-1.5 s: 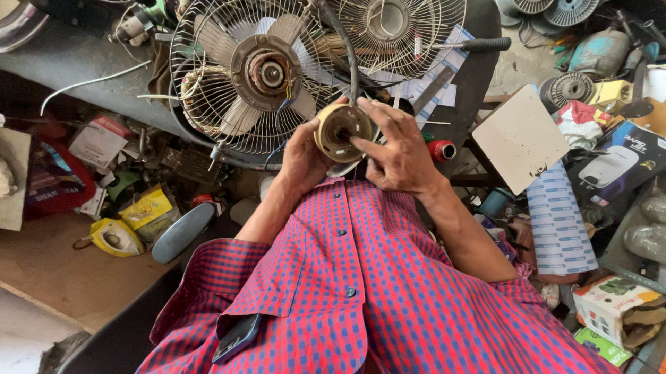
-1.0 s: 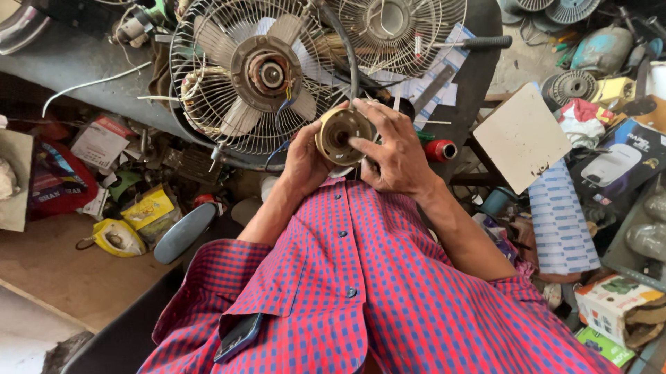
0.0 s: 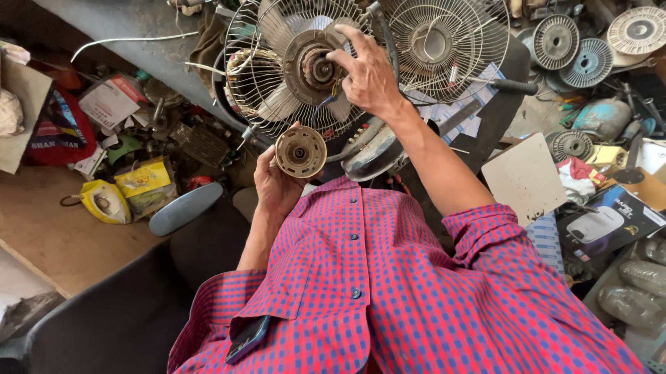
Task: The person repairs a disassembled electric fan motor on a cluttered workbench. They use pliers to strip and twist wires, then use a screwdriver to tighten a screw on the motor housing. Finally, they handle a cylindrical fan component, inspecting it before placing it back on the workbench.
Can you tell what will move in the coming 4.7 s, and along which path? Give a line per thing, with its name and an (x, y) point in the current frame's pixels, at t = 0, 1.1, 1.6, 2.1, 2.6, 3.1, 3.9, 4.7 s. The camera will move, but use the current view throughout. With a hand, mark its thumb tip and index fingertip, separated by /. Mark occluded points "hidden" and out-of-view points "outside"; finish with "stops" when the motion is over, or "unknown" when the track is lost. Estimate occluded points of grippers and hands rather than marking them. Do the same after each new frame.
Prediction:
cream round motor end cover: (300, 153) (302, 146) (306, 136) (325, 139) (349, 143) (365, 151) (362, 149) (361, 148)
left hand: (272, 144)/(299, 124) (273, 137)/(301, 116) (279, 126)/(308, 107) (300, 127)/(326, 109) (325, 125)/(355, 114) (341, 131)/(372, 133) (336, 130)/(366, 134) (338, 130)/(367, 118)
right hand: (351, 72)/(334, 60) (363, 119)/(352, 83) (478, 185)/(487, 172) (445, 199)/(458, 190) (471, 188)/(470, 172) (384, 171)/(374, 148) (377, 171)/(367, 147) (376, 176)/(370, 150)

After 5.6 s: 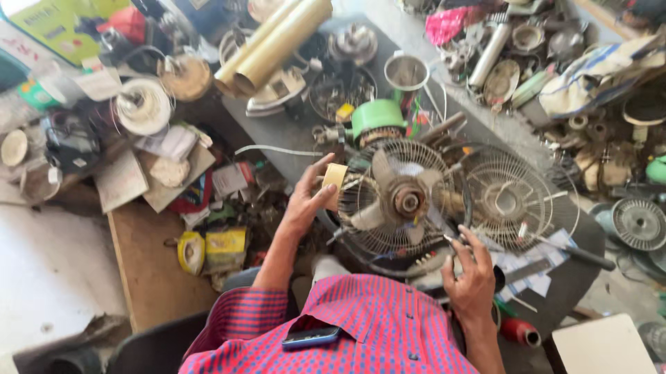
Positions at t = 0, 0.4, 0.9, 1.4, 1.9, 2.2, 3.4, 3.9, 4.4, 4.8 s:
cream round motor end cover: (334, 186) (292, 142) (287, 159) (285, 169) (267, 185) (264, 184) (322, 191) (463, 262) (529, 310) (516, 297)
brown rag: (336, 169) (336, 169) (336, 169) (339, 173) (349, 188) (342, 181) (350, 183) stops
left hand: (337, 186)/(334, 153) (302, 147)/(286, 109) (300, 164)/(281, 134) (294, 170)/(278, 149) (275, 186)/(263, 167) (272, 185)/(261, 166) (328, 202)/(311, 153) (443, 288)/(449, 234) (435, 293)/(440, 277) (444, 285)/(451, 277)
right hand: (449, 259)/(453, 241) (450, 249)/(455, 234) (436, 236)/(442, 221) (319, 198)/(318, 185) (321, 194)/(325, 198) (324, 190)/(328, 185) (329, 226)/(332, 184) (443, 276)/(476, 250) (519, 323)/(548, 290) (505, 319)/(535, 275)

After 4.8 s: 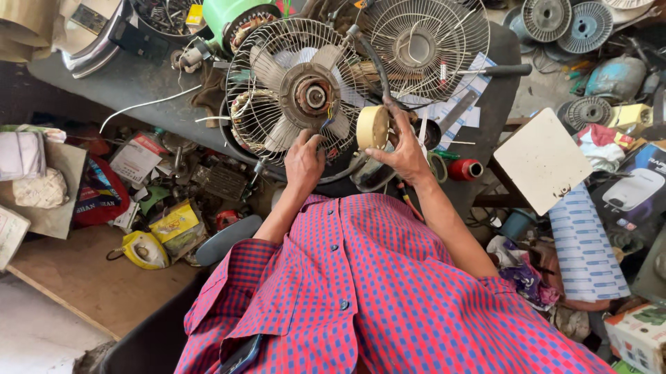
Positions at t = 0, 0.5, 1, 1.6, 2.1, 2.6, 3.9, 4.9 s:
cream round motor end cover: (374, 129) (358, 133) (366, 130) (357, 145) (346, 142) (341, 140) (329, 129) (331, 122)
left hand: (321, 150)/(323, 140) (322, 143)/(325, 137) (314, 144)/(313, 125) (314, 138)/(311, 119) (322, 135)/(319, 118) (324, 136)/(323, 117) (323, 136)/(320, 104) (304, 118)/(285, 85)
right hand: (368, 154)/(385, 98) (355, 160)/(363, 106) (366, 159)/(374, 111) (353, 174)/(355, 118) (343, 175)/(344, 122) (339, 173)/(337, 119) (335, 149)/(327, 115) (340, 140)/(319, 104)

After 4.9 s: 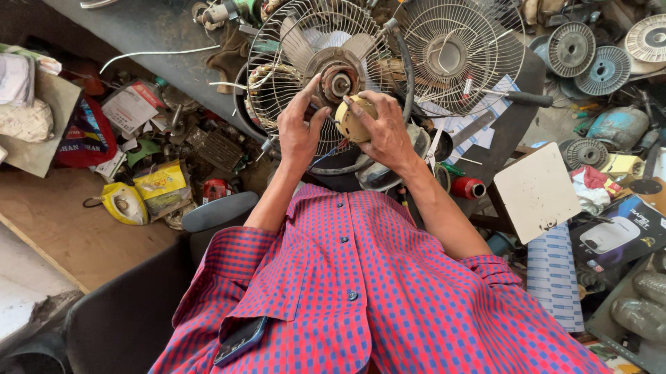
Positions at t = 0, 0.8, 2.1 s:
cream round motor end cover: (355, 119) (341, 86) (339, 85)
left hand: (328, 110)/(317, 73) (331, 119)/(320, 81) (265, 87)/(235, 45)
right hand: (359, 139)/(347, 99) (353, 85)/(327, 71) (331, 117)/(346, 60)

